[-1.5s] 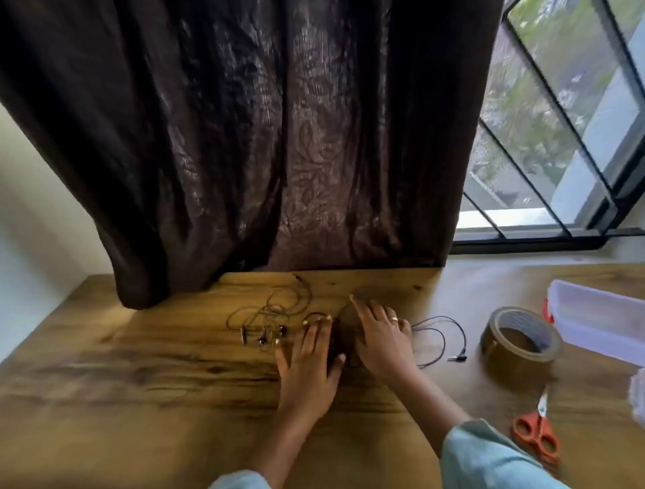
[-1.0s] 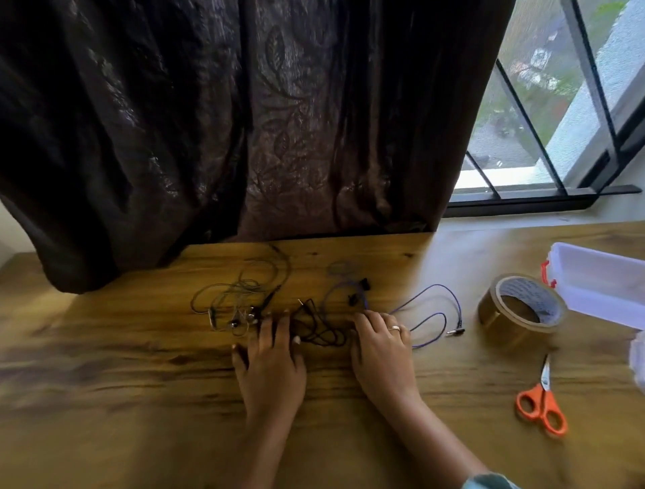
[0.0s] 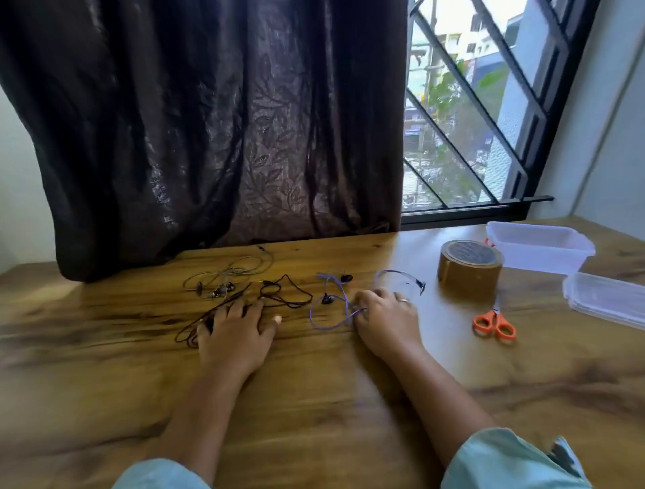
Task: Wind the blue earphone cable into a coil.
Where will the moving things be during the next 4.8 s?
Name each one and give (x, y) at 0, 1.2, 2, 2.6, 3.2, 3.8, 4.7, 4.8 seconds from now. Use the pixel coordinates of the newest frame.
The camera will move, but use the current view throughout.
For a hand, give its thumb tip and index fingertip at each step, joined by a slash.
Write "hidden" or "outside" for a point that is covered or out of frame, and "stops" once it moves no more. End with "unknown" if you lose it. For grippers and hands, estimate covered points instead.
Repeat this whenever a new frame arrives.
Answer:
blue earphones: (353, 300) (336, 343) (320, 322) (303, 342) (320, 286) (311, 310) (336, 322) (328, 326)
black earphones: (244, 311) (200, 399) stops
left hand: (277, 313)/(259, 294) (296, 301)/(298, 287) (241, 269)/(256, 281) (265, 278)/(240, 233) (245, 275)/(233, 280) (240, 269)/(267, 280) (324, 278)/(307, 270) (322, 287)/(317, 294)
right hand: (358, 310)/(355, 301) (309, 293)/(304, 295) (367, 280)/(355, 275) (296, 295)/(303, 291) (332, 268)/(345, 273) (315, 284)/(318, 277) (323, 278)/(320, 270) (318, 285)/(316, 280)

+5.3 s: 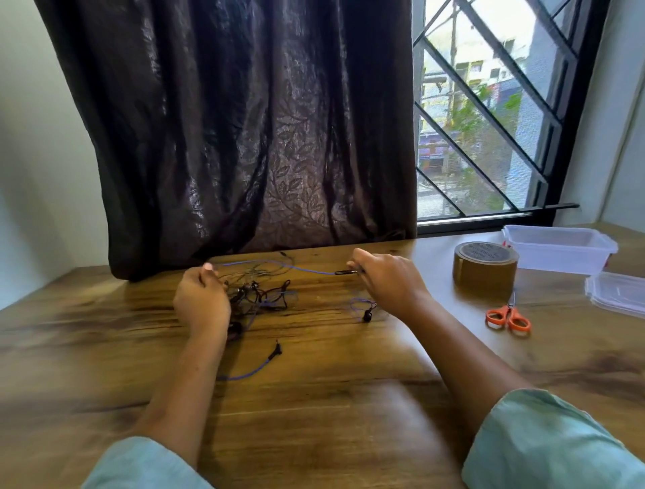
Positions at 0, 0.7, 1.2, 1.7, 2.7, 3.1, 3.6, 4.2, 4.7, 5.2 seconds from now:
blue earphones: (292, 287) (310, 275) (281, 275) (349, 331) (310, 317) (322, 328) (332, 337) (333, 330) (340, 330) (350, 323)
left hand: (205, 266)/(215, 276) (285, 264)/(290, 265) (207, 257)/(213, 255) (336, 290)/(352, 283) (211, 258)/(219, 269) (298, 274)/(300, 288) (331, 303)/(319, 285) (281, 293)/(279, 291) (318, 315)/(325, 299) (317, 316)/(319, 282)
right hand: (352, 260)/(357, 265) (340, 260)/(346, 264) (359, 259)/(368, 268) (353, 252)/(346, 262) (359, 257)/(357, 256) (368, 276)/(360, 261) (381, 278)/(359, 248) (277, 356)/(272, 347) (335, 303)/(327, 302) (321, 309)/(305, 310)

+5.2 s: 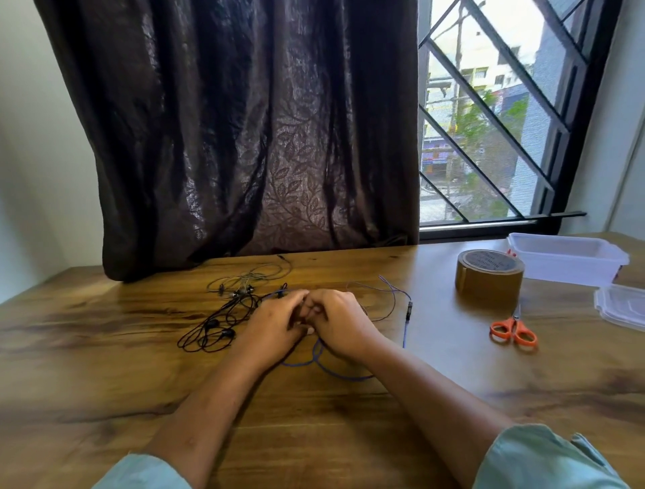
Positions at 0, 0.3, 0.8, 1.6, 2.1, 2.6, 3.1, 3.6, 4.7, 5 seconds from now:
blue earphones: (348, 333) (352, 327) (342, 332) (364, 317) (361, 301) (337, 293) (318, 305) (324, 300) (315, 301) (280, 282)
left hand: (313, 325)/(316, 289) (285, 285)/(295, 276) (309, 271)/(313, 293) (296, 284)/(317, 291) (272, 257)/(281, 238) (309, 294)/(333, 287) (252, 257)/(250, 232) (312, 289)/(342, 293) (310, 277)/(338, 297) (277, 258)/(299, 241)
right hand: (318, 317)/(301, 318) (307, 308)/(300, 290) (330, 270)/(331, 284) (324, 266)/(331, 270) (290, 316)/(289, 326) (326, 264)/(329, 268) (276, 328)/(280, 331) (332, 265)/(339, 275) (332, 262)/(337, 273) (305, 297)/(302, 297)

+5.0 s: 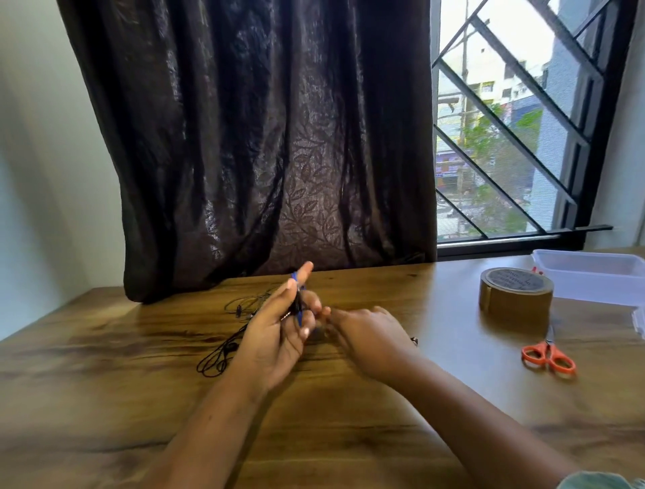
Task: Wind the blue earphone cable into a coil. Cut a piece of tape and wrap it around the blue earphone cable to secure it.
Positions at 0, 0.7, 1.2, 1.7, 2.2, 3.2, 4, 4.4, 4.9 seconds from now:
blue earphones: (300, 305) (314, 339) (320, 322) (319, 319) (333, 342) (342, 357) (350, 353) stops
roll of brown tape: (516, 294) (516, 294) (516, 294) (516, 294) (516, 294) (516, 294) (518, 296) (507, 299) (446, 307)
left hand: (298, 282)/(318, 264) (324, 312)/(352, 325) (313, 298)/(342, 286) (298, 286)/(336, 291) (320, 325)/(318, 329) (337, 334)/(336, 325) (335, 336)/(339, 331) (333, 346)/(335, 337) (329, 346)/(339, 341)
right hand: (325, 321)/(322, 320) (332, 308)/(341, 311) (330, 309)/(310, 314) (327, 311)/(314, 319) (342, 323)/(339, 337) (349, 334)/(350, 341) (503, 305)/(499, 287) (499, 307)/(495, 285) (365, 317)/(368, 304)

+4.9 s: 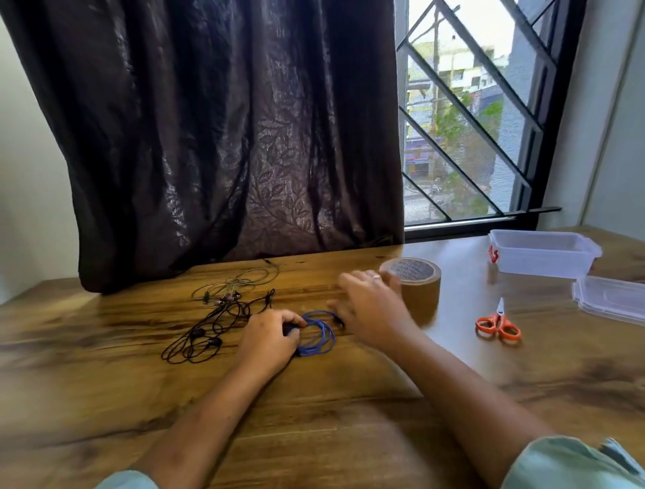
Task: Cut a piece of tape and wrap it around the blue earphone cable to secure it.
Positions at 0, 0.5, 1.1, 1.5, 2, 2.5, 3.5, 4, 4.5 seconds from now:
blue earphones: (315, 334) (311, 339) (313, 327) (299, 325) (298, 316) (306, 314) (336, 333) stops
roll of brown tape: (410, 285) (410, 285) (410, 285) (410, 285) (410, 285) (410, 285) (409, 281) (345, 274) (344, 278)
left hand: (298, 326)/(308, 321) (301, 319)/(310, 305) (303, 306)/(304, 306) (306, 306)/(307, 308) (304, 301)/(311, 311) (294, 302)/(300, 314) (278, 290)/(290, 291) (339, 267)/(327, 251) (325, 265)/(326, 265)
right hand: (332, 297)/(336, 285) (326, 316)/(310, 312) (326, 309)/(313, 313) (312, 323)/(303, 321) (310, 301)/(305, 296) (333, 290)/(330, 290) (380, 271)/(390, 267) (348, 284)/(350, 265) (337, 283)/(335, 267)

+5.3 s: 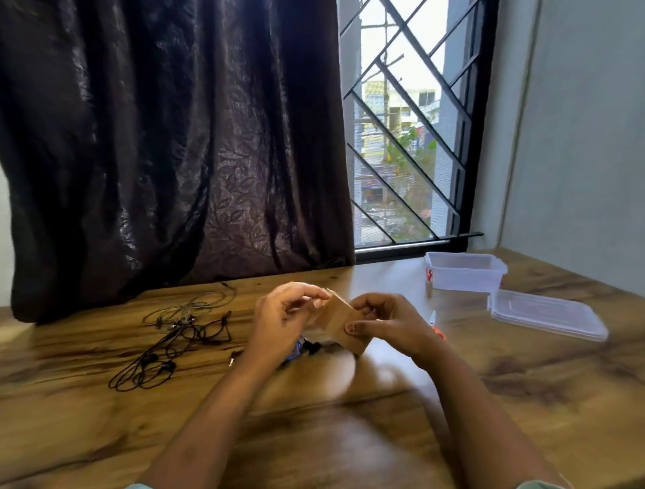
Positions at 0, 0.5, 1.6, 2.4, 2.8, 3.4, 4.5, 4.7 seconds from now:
orange-handled scissors: (435, 328) (435, 328) (396, 330) (361, 288) (352, 291) (331, 310) (362, 272) (402, 290)
left hand: (318, 300)/(329, 294) (326, 314)/(333, 298) (312, 327)/(310, 317) (321, 329)/(316, 319) (317, 329)/(321, 319) (315, 330)/(316, 329) (307, 324)/(309, 326) (307, 323)/(309, 327)
right hand: (345, 328)/(342, 312) (364, 314)/(362, 307) (412, 331)/(408, 322) (370, 302)/(359, 285) (359, 288)/(340, 280) (325, 281)/(319, 281) (369, 260)/(366, 253) (406, 302)/(415, 285)

